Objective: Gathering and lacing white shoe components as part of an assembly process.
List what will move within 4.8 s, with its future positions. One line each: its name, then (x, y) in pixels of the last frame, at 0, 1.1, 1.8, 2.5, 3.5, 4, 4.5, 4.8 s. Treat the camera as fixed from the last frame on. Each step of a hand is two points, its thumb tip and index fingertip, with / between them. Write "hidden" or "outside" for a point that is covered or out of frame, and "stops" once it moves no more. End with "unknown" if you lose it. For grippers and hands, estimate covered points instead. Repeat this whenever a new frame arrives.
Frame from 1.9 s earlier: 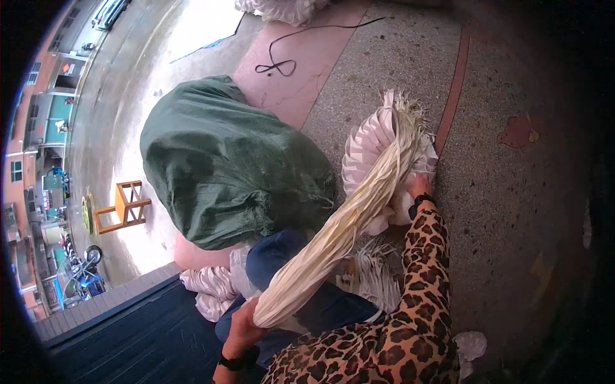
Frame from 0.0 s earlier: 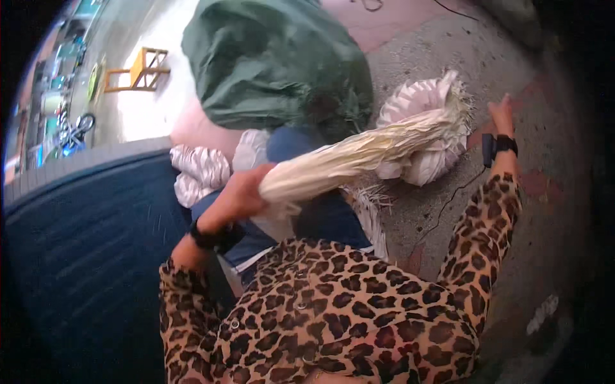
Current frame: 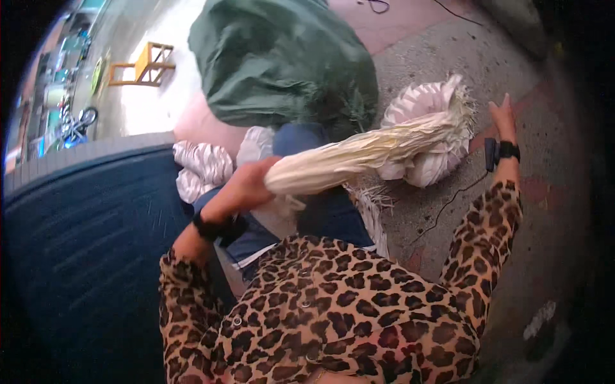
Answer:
bundle of cream shoelaces: (363, 153) (307, 210) (309, 217) (273, 242) (273, 242) (273, 242) (280, 236) (284, 236)
small bunch of loose white laces: (307, 240) (307, 240) (307, 240) (277, 246) (344, 189) (339, 197) (291, 205) hidden
left hand: (280, 196)/(286, 165) (322, 198)/(322, 179) (336, 210)/(329, 190) (286, 242)/(286, 240) (241, 208)/(245, 214) (287, 212)/(291, 218) (295, 206)/(299, 211) (291, 199)/(294, 198)
right hand: (489, 101)/(502, 91) (311, 187)/(316, 165) (341, 213)/(339, 176) (289, 241)/(283, 230) unknown

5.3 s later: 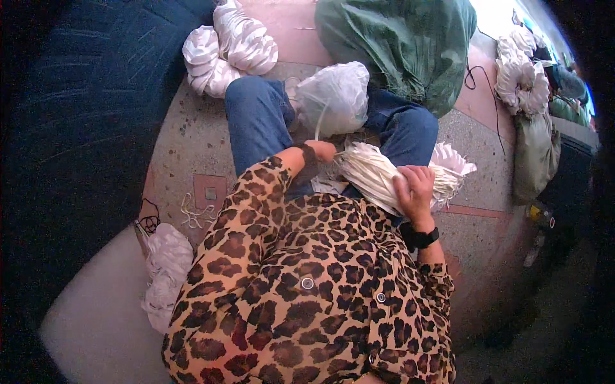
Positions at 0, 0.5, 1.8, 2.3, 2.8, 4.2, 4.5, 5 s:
bundle of cream shoelaces: (384, 181) (392, 189) (403, 218) stops
strung stack of white-pink shoe uppers: (229, 50) (229, 50) (226, 52) (248, 39) (277, 10) (400, 40) (395, 34) (390, 38)
left hand: (331, 157)/(333, 156) (302, 97)/(306, 86) (214, 98)/(206, 92) (197, 36)/(199, 37) unknown
right hand: (400, 182)/(404, 175) (416, 185)/(418, 179) (462, 164)/(460, 181) (461, 131)/(457, 142) (426, 40)/(411, 44) (451, 62)/(449, 59) (446, 49)/(443, 47) (438, 46)/(434, 42)

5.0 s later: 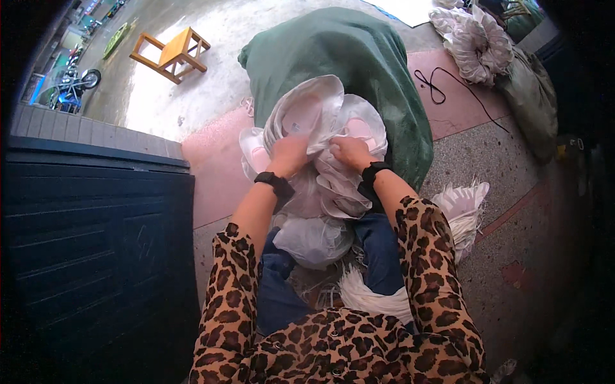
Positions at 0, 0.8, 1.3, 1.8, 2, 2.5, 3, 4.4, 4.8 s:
strung stack of white-pink shoe uppers: (317, 149) (322, 149) (317, 151) (320, 149) (318, 150) (315, 158) (310, 160) (309, 169) (312, 190)
single white-pink shoe upper: hidden hidden hidden hidden hidden (310, 111) hidden (287, 126) (265, 155)
left hand: (303, 151)/(304, 148) (318, 136)/(317, 138) (300, 133)/(292, 127) (318, 154)/(317, 148) (315, 147)/(313, 146) (220, 75)/(239, 90) (318, 113)/(327, 115) (294, 160)/(301, 171) (305, 214)/(306, 222)
right hand: (335, 150)/(332, 146) (344, 156)/(339, 149) (336, 154)/(332, 149) (341, 139)/(340, 138) (343, 133)/(342, 130) (338, 144)/(334, 139) (322, 176)/(320, 178) (343, 142)/(336, 146) (318, 193)/(315, 201)

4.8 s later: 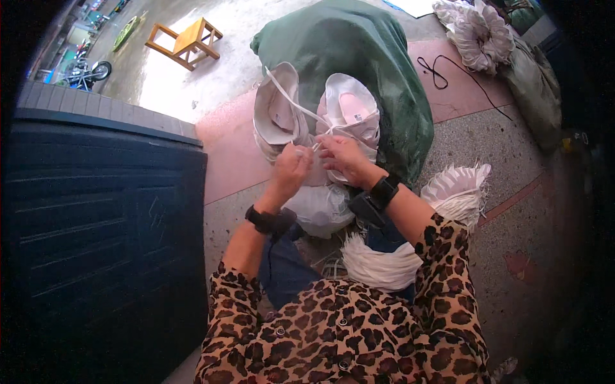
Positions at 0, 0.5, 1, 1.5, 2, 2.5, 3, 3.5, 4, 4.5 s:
strung stack of white-pink shoe uppers: (315, 134) (321, 150) (321, 147) (323, 147) (324, 154) (324, 152) (324, 151) (326, 150) (326, 159) (327, 158)
single white-pink shoe upper: (277, 104) (277, 114) (271, 110) (275, 107) (274, 114) (273, 111) (273, 110) (275, 110) (275, 116) (275, 115)
left hand: (309, 152)/(309, 162) (332, 195)/(325, 198) (335, 172)/(333, 175) (335, 175)/(331, 176) (339, 176)/(330, 185) (339, 185)/(342, 173) (337, 186)/(338, 175) (338, 168)/(337, 173) (310, 148)/(320, 159) (330, 150)/(322, 142)
right hand: (321, 137)/(318, 146) (335, 154)/(333, 153) (347, 147)/(342, 150) (341, 157)/(341, 160) (328, 157)/(334, 164) (333, 163)/(344, 166) (336, 161)/(346, 165) (341, 160)/(333, 174) (324, 149)/(320, 158) (339, 149)/(334, 155)

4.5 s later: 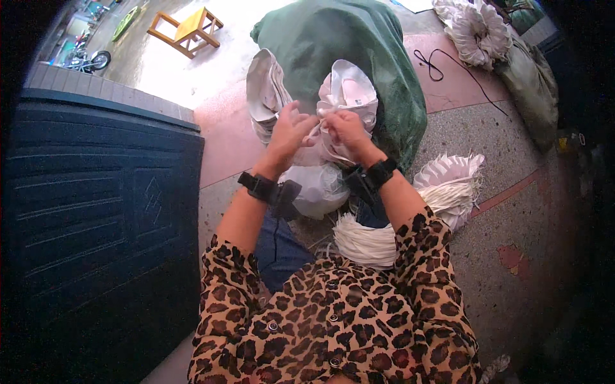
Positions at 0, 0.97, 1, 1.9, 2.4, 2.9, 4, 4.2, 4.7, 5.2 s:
strung stack of white-pink shoe uppers: (312, 125) (310, 122) (310, 122) (305, 127) (293, 143) (285, 146) (265, 148) (256, 157) (272, 141) (259, 141)
single white-pink shoe upper: (264, 84) (266, 80) (266, 80) (246, 88) (219, 115) (213, 123) (241, 107) (278, 100) (276, 122) (304, 104)
left hand: (314, 115)/(308, 112) (310, 125)/(314, 128) (310, 125)/(313, 128) (300, 142)/(296, 133) (268, 169)/(265, 162) (291, 184)/(291, 177) (211, 109)/(212, 98) (235, 106)/(240, 88) (282, 138)/(275, 121) (279, 132)/(272, 132)
right hand: (323, 116)/(319, 123) (320, 126)/(321, 121) (320, 126)/(321, 121) (330, 117)/(332, 127) (328, 129)/(330, 131) (318, 150)/(320, 147) (283, 175)/(286, 148) (268, 149)/(275, 135) (305, 158)/(308, 154) (298, 147)/(306, 147)

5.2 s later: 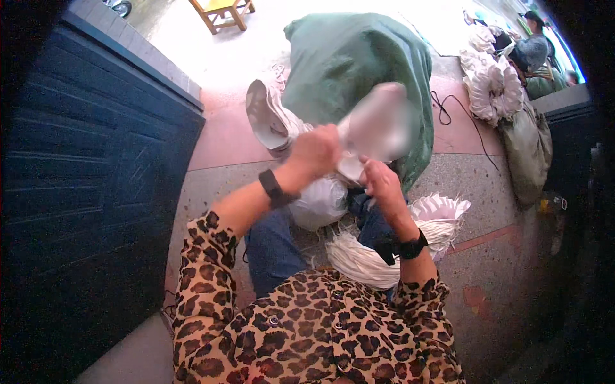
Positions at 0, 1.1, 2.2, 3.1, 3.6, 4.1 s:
strung stack of white-pink shoe uppers: (312, 149) (338, 157) (261, 208) (274, 233) stops
single white-pink shoe upper: (373, 130) (431, 117) (358, 189) (360, 199) (352, 198) (348, 199)
left hand: (336, 146)/(328, 143) (296, 114)/(295, 113) (300, 209)/(294, 211) (326, 219)/(327, 200) (328, 230)/(335, 222) (328, 221)/(322, 220)
right hand: (362, 170)/(360, 169) (445, 110)/(435, 107) (388, 181)/(375, 176) (388, 183)/(373, 178) (376, 181)/(361, 179) (365, 182)/(355, 180)

